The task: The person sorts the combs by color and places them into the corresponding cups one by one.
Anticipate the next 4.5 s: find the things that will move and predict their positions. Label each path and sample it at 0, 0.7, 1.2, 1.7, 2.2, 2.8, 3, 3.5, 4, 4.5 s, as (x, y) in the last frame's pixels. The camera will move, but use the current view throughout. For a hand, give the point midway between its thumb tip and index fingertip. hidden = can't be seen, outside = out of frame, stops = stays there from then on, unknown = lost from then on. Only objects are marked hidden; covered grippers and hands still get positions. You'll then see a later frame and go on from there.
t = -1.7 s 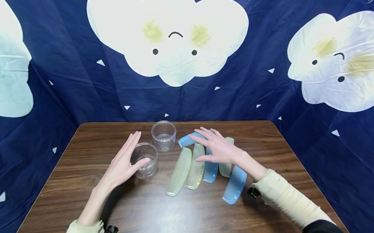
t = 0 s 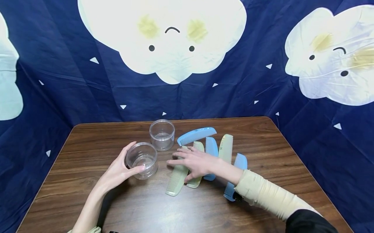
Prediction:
pale green comb: (178, 173) (178, 172) (177, 171) (177, 171) (176, 171) (172, 171) (172, 171) (172, 171) (171, 165) (171, 160)
right hand: (170, 174) (170, 179) (170, 181) (169, 183) (170, 181) (167, 178) (166, 177) (166, 174) (165, 168) (164, 161)

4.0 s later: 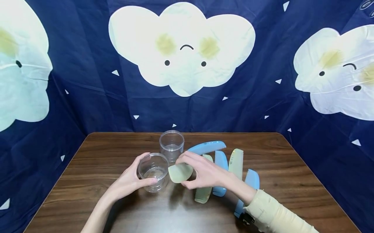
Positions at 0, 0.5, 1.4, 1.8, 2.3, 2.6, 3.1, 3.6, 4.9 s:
pale green comb: (181, 172) (181, 166) (180, 150) (179, 145) (174, 138) (170, 137) (162, 141) (158, 148) (151, 170)
left hand: (148, 167) (147, 167) (147, 167) (147, 167) (147, 166) (147, 167) (151, 169) (153, 170) (155, 171)
right hand: (174, 175) (173, 168) (174, 149) (172, 144) (168, 135) (164, 133) (156, 136) (150, 145) (149, 156)

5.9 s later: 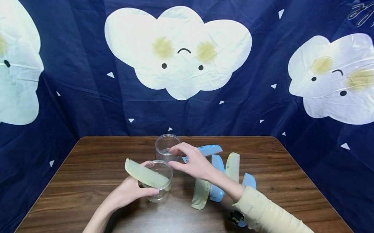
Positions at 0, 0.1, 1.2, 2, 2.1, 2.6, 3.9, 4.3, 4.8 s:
right hand: (164, 158) (165, 158) (180, 168) (188, 180) (189, 181) (194, 187) (195, 190) (194, 189) (193, 187)

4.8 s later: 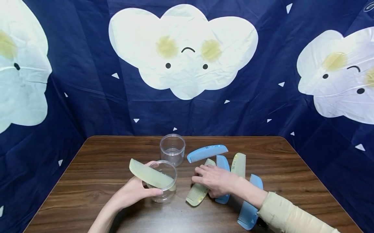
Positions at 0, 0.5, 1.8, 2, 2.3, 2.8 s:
pale green comb: (201, 184) (198, 181) (192, 153) (189, 150) (187, 146) (182, 142)
right hand: (197, 188) (194, 183) (185, 157) (182, 154) (180, 151) (175, 146)

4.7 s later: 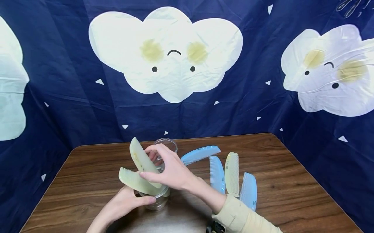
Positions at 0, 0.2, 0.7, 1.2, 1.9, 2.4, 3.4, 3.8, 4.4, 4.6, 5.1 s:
pale green comb: (144, 163) (144, 165) (145, 182) stops
right hand: (137, 164) (136, 166) (144, 163) (159, 158) (183, 153) (199, 153) (223, 158) (225, 161) (225, 165) stops

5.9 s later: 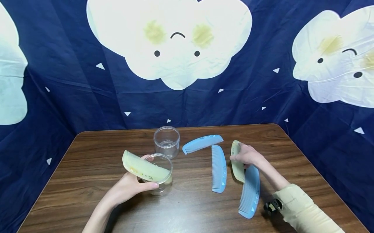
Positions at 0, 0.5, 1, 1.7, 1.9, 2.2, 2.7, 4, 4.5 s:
pale green comb: (237, 161) (236, 158) (233, 150) (225, 138) (222, 134) (217, 130) (206, 127) (166, 135) (162, 144)
right hand: (232, 151) (232, 148) (228, 142) (223, 131) (220, 128) (215, 125) (203, 122) (161, 132) (155, 140)

